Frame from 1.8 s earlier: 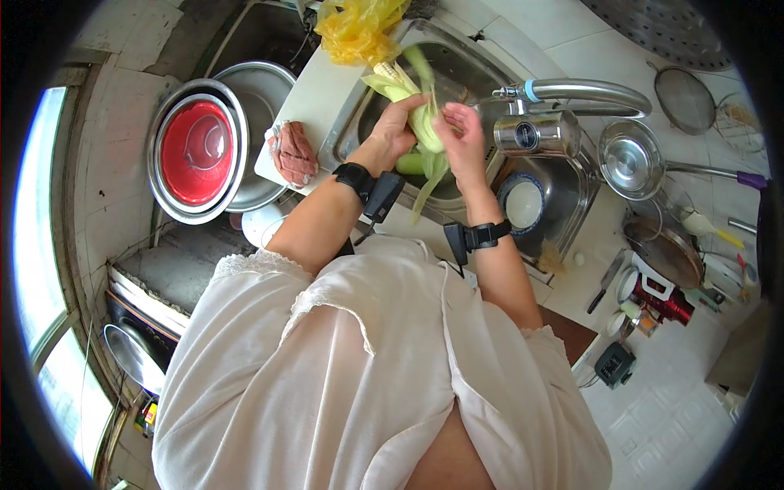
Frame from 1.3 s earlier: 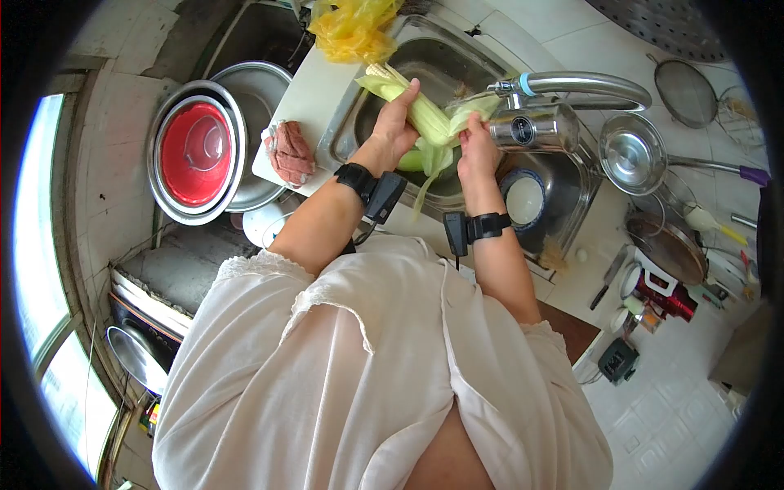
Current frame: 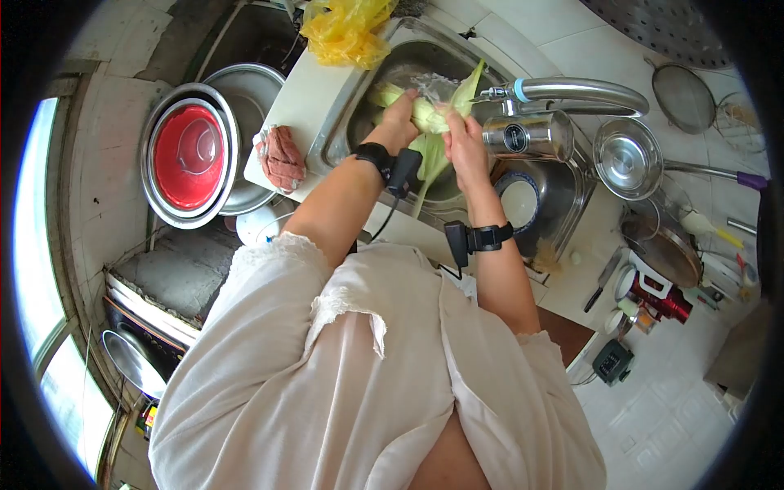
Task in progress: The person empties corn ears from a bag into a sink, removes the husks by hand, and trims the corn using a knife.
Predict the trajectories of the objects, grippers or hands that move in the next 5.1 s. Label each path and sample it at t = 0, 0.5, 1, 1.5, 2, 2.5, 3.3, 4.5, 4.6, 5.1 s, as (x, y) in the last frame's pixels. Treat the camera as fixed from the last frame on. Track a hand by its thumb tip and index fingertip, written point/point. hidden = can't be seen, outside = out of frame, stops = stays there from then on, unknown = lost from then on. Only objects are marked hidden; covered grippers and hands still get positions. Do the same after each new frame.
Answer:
pale yellow corn ear in husk: (414, 109) (409, 88) (418, 95) (415, 93) (440, 117) (435, 118) (416, 132) (352, 105) (347, 100) (320, 107)
purple corn ear in green husk: hidden hidden hidden hidden hidden hidden hidden (412, 118) (410, 116) (428, 108)
bunch of green corn husk: (462, 100) (458, 138) hidden hidden hidden hidden hidden hidden hidden hidden
left hand: (416, 89)/(425, 94) (399, 69)/(415, 72) (411, 76)/(436, 85) (405, 74)/(429, 86) (432, 92)/(445, 98) (422, 97)/(432, 102) (409, 108)/(423, 121) (356, 131)/(332, 92) (348, 129)/(326, 86) (396, 120)/(394, 90)
right hand: (453, 110)/(437, 121) (472, 131)/(468, 136) (445, 115)/(443, 117) (438, 131)/(441, 125) (442, 99)/(445, 99) (436, 98)/(445, 97) (465, 92)/(464, 94) (402, 128)/(394, 104) (401, 127)/(399, 104) (438, 97)/(425, 109)

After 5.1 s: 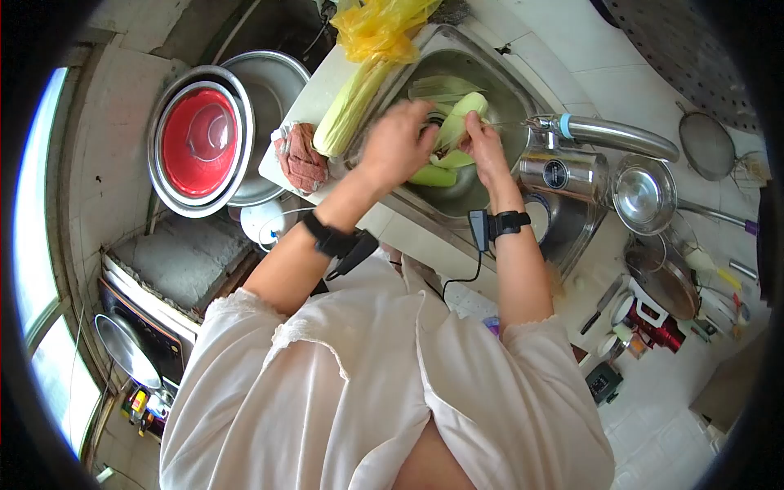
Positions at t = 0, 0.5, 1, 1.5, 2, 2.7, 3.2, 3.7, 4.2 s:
purple corn ear in green husk: (458, 122) (472, 141) (474, 140) (473, 137) (456, 145) (443, 158) (445, 158) (437, 150) (452, 155)
left hand: (430, 133)/(431, 102) (461, 138)/(463, 142) (471, 145)/(469, 144) (461, 136)/(460, 124) (462, 122)/(460, 129) (468, 118)/(473, 139) (475, 153)/(461, 163) (459, 147)/(456, 142) (463, 128)/(456, 140)
right hand: (470, 113)/(455, 122) (491, 122)/(472, 137) (486, 125)/(471, 133) (487, 122)/(464, 133) (478, 123)/(477, 118) (464, 119)/(465, 125) (467, 118)/(461, 131) (499, 108)/(492, 101) (471, 129)/(465, 129)

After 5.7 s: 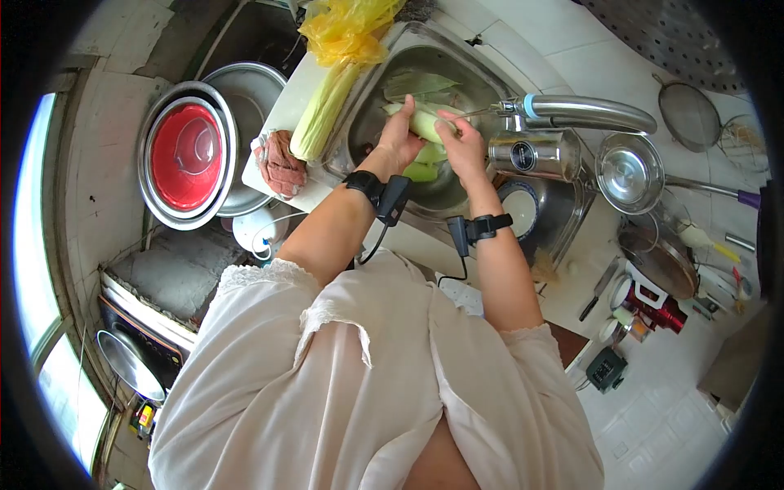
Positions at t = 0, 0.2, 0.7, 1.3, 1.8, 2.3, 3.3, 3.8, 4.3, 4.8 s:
purple corn ear in green husk: (423, 122) (426, 120) (435, 128) (426, 131) (416, 119) (404, 110) (401, 114) (429, 113) (410, 114) (438, 134)
pale green corn husk leaf: hidden hidden hidden hidden (431, 120) (465, 119) (473, 90) hidden hidden hidden
left hand: (409, 97)/(423, 101) (423, 111)/(425, 110) (449, 143)/(428, 119) (440, 126)/(435, 114) (412, 98)/(431, 108) (395, 90)/(405, 95) (394, 100)/(409, 102) (442, 113)/(432, 103) (418, 115)/(416, 114) (450, 154)/(432, 141)
right hand: (441, 118)/(439, 112) (448, 112)/(446, 119) (442, 110)/(439, 114) (451, 114)/(447, 115) (421, 132)/(433, 119) (472, 141)/(479, 138) (483, 111)/(482, 109) (463, 119)/(459, 123) (470, 99)/(488, 93) (434, 109)/(431, 115)

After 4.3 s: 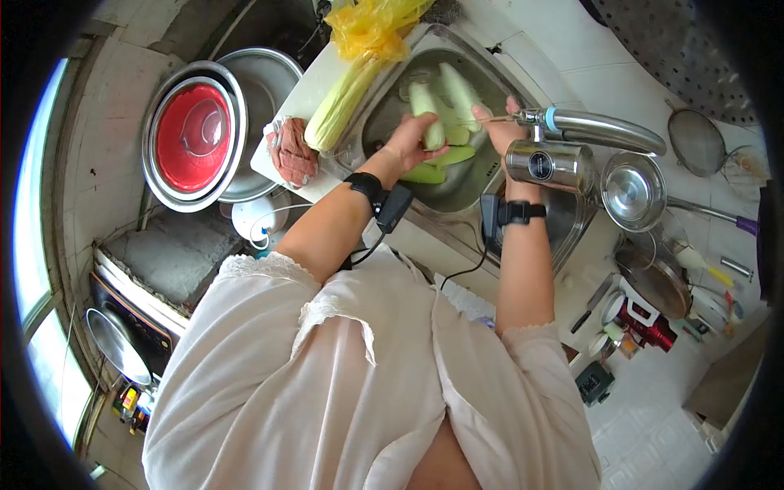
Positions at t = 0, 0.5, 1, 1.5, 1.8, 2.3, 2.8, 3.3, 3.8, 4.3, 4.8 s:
purple corn ear in green husk: (426, 115) (452, 138) (442, 135) (467, 111) (480, 109) (462, 111) (446, 117) (448, 123) (445, 126) (444, 140) (442, 144)
left hand: (435, 117)/(432, 116) (463, 158)/(446, 143) (391, 136)/(391, 112) (471, 114)/(474, 118) (480, 129)/(473, 106) (467, 112)/(463, 103) (442, 99)/(450, 108) (442, 103)/(453, 110) (439, 110)/(440, 114) (445, 124)/(439, 126) (448, 124)/(438, 125)
right hand: (487, 106)/(505, 102) (450, 112)/(445, 118) (463, 140)/(465, 126) (468, 138)/(476, 137) (484, 109)/(478, 115) (474, 116)/(465, 120) (474, 102)/(464, 97) (481, 115)/(470, 105) (458, 117)/(458, 105) (465, 119)/(468, 127) (462, 123)/(463, 126)

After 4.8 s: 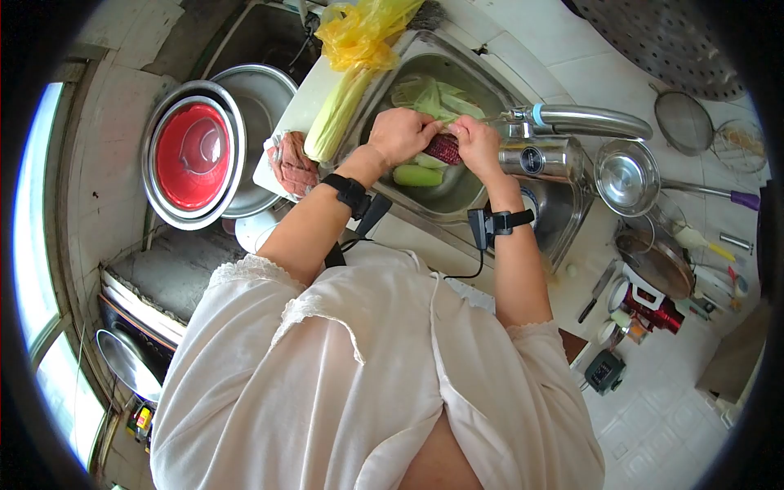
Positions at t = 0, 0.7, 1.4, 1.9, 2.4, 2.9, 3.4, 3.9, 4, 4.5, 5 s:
purple corn ear in green husk: (436, 147) (422, 150) (432, 148) (443, 137) (443, 127) (482, 138) (458, 165) (453, 181) (447, 180) (423, 180) (433, 133)
cleaver with black handle: (599, 289) (599, 289) (599, 289) (599, 289) (599, 289) (599, 289) (599, 287) (582, 295) (553, 267) (424, 150) (510, 171)
left hand: (441, 127)/(431, 128) (423, 127)/(416, 131) (433, 123)/(444, 136) (436, 116)/(450, 124) (458, 114)/(460, 121) (505, 126)/(493, 132) (478, 145)/(470, 147) (472, 176)/(466, 166) (463, 174)/(457, 165) (439, 171)/(441, 163) (443, 148)/(442, 129)
right hand: (454, 125)/(456, 127) (473, 121)/(473, 116) (472, 118)/(457, 130) (462, 131)/(465, 126) (452, 192)/(456, 192) (581, 275)/(586, 271) (579, 304)/(580, 306) (568, 301)/(558, 307) (544, 277)/(541, 275) (463, 196)/(465, 174) (505, 185)/(510, 180)

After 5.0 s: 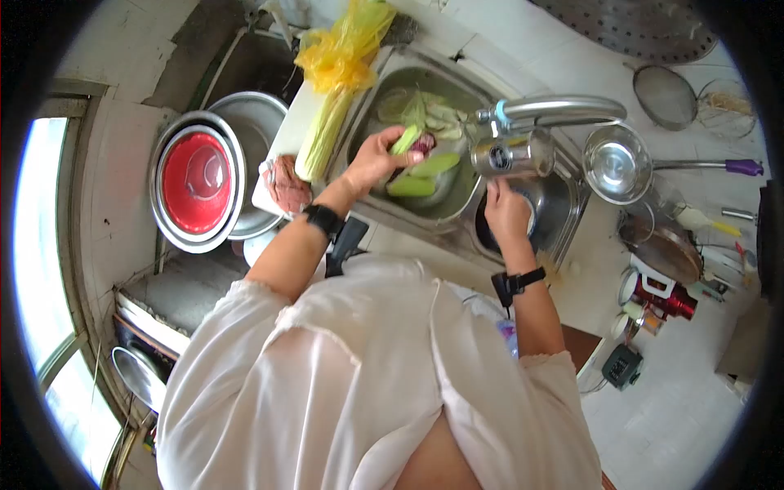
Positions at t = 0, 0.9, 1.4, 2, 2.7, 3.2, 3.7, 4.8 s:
purple corn ear in green husk: (412, 143) (414, 141) (423, 129) (429, 124) (420, 127) (424, 138) (397, 123) (423, 141)
cleaver with black handle: (494, 171) (447, 157) (432, 176) stops
left hand: (421, 156)/(421, 138) (414, 120)/(427, 130) (422, 108)/(433, 112) (424, 108)/(433, 107) (415, 106)/(434, 113) (424, 119)/(435, 117) (384, 107)/(407, 109) (417, 124)/(426, 124)
right hand: (491, 186)/(496, 181) (446, 177)/(453, 165) (426, 123)/(428, 114) (446, 121)/(444, 113) (442, 118)/(445, 115) (451, 118)/(452, 120) (500, 144)/(497, 139) (442, 134)/(446, 131)

